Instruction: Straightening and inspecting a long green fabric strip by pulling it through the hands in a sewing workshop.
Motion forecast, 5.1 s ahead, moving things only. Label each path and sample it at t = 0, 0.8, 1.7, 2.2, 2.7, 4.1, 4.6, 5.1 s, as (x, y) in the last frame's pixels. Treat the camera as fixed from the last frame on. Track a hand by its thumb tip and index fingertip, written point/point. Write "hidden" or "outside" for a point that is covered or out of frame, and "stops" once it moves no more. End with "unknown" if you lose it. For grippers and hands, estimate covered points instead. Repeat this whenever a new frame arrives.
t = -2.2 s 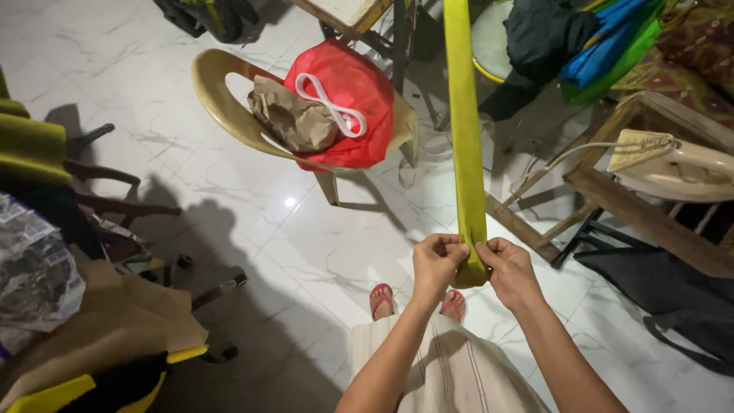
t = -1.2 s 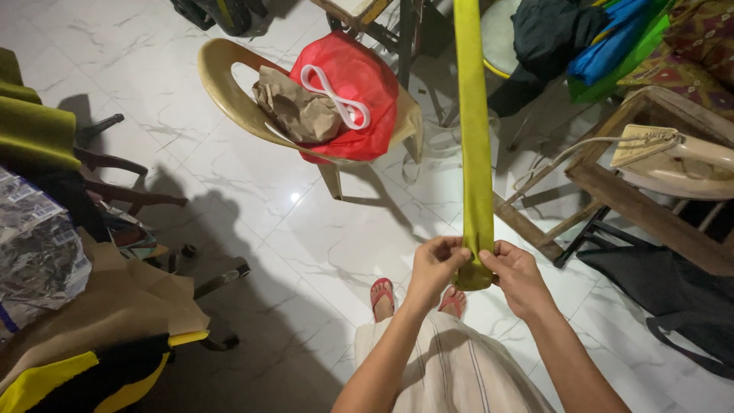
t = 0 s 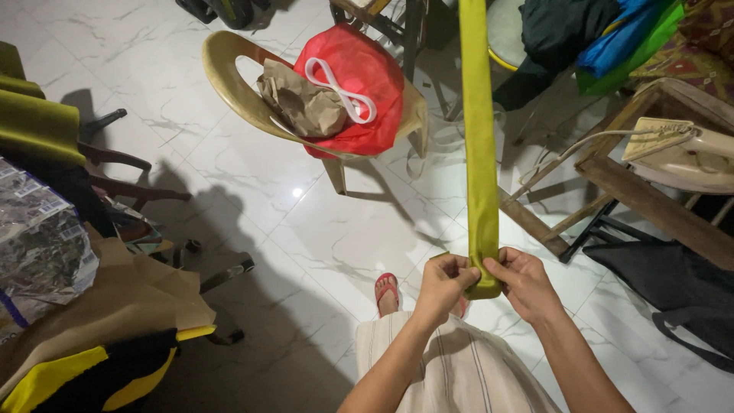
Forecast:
long green fabric strip: (482, 166) (473, 185) (469, 205) (481, 221) (483, 229) (496, 253) (508, 260) (498, 234)
left hand: (481, 272)/(477, 268) (469, 275)/(467, 276) (478, 299)/(460, 295) (481, 305)/(474, 305) (483, 302)/(477, 302) (492, 335)/(490, 330) (530, 346)/(514, 326) (507, 326)/(501, 314)
right hand: (483, 260)/(494, 268) (483, 292)/(482, 295) (481, 310)/(479, 318) (486, 314)/(499, 326) (488, 337)/(481, 328) (503, 356)/(492, 347) (515, 359)/(506, 366) (513, 323)/(513, 319)

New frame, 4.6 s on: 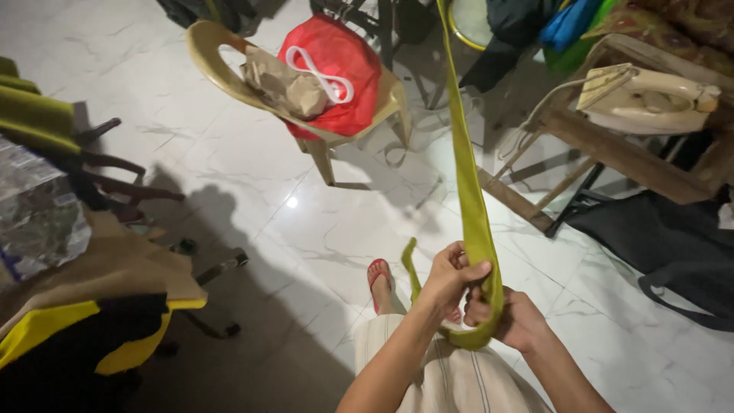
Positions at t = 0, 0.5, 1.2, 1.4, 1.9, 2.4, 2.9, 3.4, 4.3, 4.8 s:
long green fabric strip: (470, 195) (460, 172) (453, 165) (450, 164) (449, 164) (453, 169) (464, 183) (475, 210) (468, 217) (461, 237)
left hand: (492, 265)/(480, 254) (473, 254)/(468, 245) (468, 262)/(459, 257) (468, 261)/(462, 252) (471, 268)/(464, 256) (483, 272)/(478, 258) (476, 274)/(477, 279) (498, 300)/(482, 305) (480, 313)/(473, 304) (465, 321)/(460, 319)
right hand: (486, 290)/(477, 296) (480, 254)/(481, 253) (468, 239)/(467, 254) (467, 235)/(467, 249) (474, 222)/(469, 231) (465, 231)/(473, 238) (486, 283)/(480, 287) (497, 294)/(506, 302) (481, 293)/(482, 306) (483, 329)/(486, 343)

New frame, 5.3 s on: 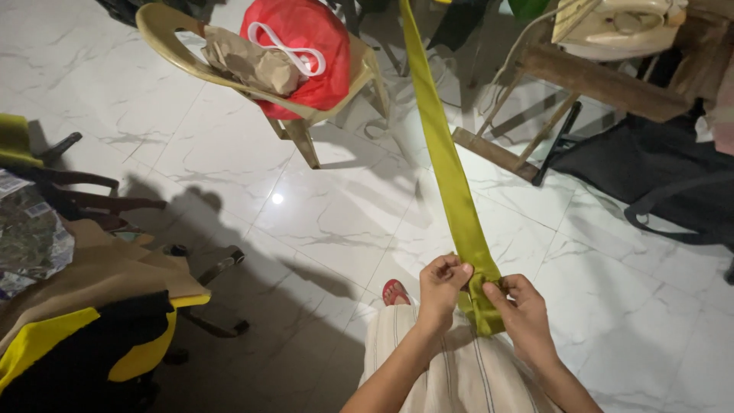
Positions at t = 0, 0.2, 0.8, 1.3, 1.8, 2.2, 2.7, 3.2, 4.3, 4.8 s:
long green fabric strip: (455, 195) (455, 201) (454, 214) (462, 209) (484, 220) (487, 209) (470, 206) (465, 200) (458, 172) (454, 183)
left hand: (469, 264)/(460, 270) (468, 267)/(464, 269) (476, 285)/(467, 278) (487, 290)/(468, 302) (502, 296)/(499, 298) (531, 312)/(519, 317) (499, 305)/(494, 297) (495, 271)/(479, 272) (466, 262)/(468, 264) (480, 273)/(470, 269)
right hand: (488, 285)/(495, 291) (489, 286)/(490, 301) (484, 309)/(484, 317) (504, 313)/(514, 329) (512, 320)/(506, 338) (523, 361)/(506, 312) (499, 269)/(505, 281) (495, 266)/(492, 268) (481, 264)/(479, 263) (489, 264)/(484, 261)

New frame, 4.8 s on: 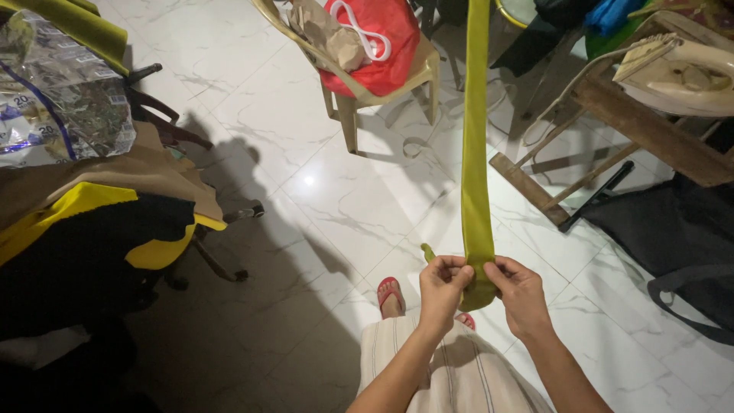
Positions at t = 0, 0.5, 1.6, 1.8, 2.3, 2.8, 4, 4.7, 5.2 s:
long green fabric strip: (475, 178) (472, 182) (490, 212) (492, 214) (499, 237) (484, 280) (491, 370) (484, 272) (505, 272)
left hand: (474, 268)/(466, 263) (467, 282)/(459, 284) (484, 315)/(474, 314) (499, 327)/(480, 322) (492, 341)/(491, 364) outside outside (467, 324)/(468, 312) (500, 308)/(492, 298)
right hand: (485, 263)/(481, 260) (482, 274)/(476, 267) (491, 300)/(489, 301) (494, 306)/(495, 305) (497, 319)/(490, 316) (481, 320)/(471, 316) (531, 324)/(523, 324) (484, 344)/(480, 340) (487, 351)/(487, 342)

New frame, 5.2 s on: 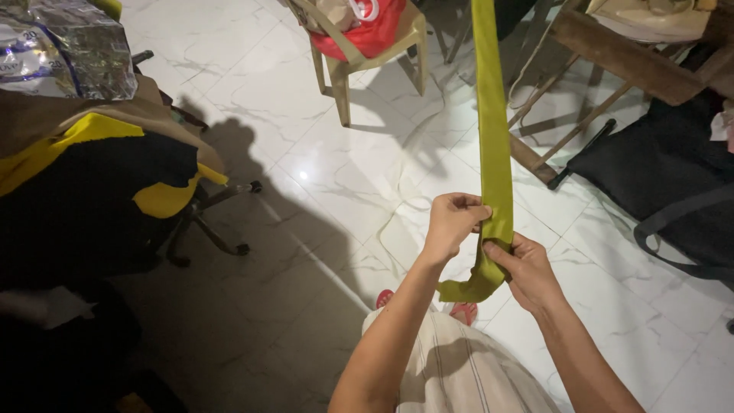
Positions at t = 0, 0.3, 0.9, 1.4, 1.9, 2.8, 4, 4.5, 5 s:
long green fabric strip: (495, 172) (493, 165) (494, 175) (495, 182) (507, 196) (527, 177) (525, 61) (528, 77) (522, 132)
left hand: (493, 208)/(486, 204) (494, 209)/(487, 204) (498, 221)/(488, 217) (498, 228)/(489, 222) (521, 224)/(512, 215) (552, 209)/(540, 205) outside outside (528, 73)/(524, 75)
right hand: (483, 244)/(482, 238) (482, 248)/(481, 239) (488, 260)/(483, 248) (496, 271)/(491, 274) (545, 261)/(506, 270) (551, 284)/(532, 273) unknown

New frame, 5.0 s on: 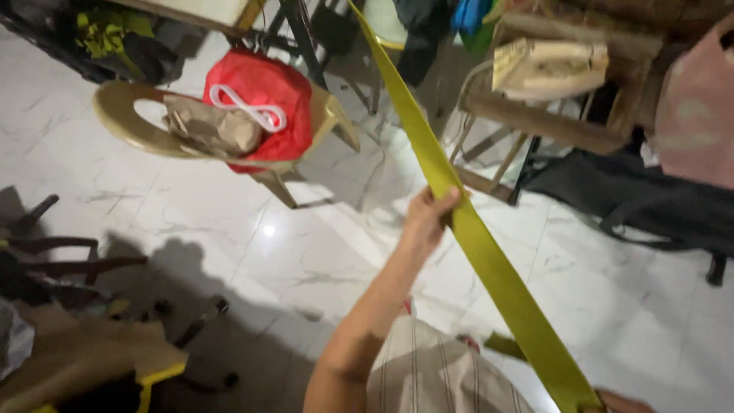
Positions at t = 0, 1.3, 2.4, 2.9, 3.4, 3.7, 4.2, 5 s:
long green fabric strip: (473, 235) (511, 336) (493, 364) (482, 356) (486, 348) (491, 347) (505, 353) (506, 345)
left hand: (459, 190)/(454, 183) outside outside outside outside outside outside outside
right hand: (580, 403)/(575, 401) outside outside outside outside outside outside outside

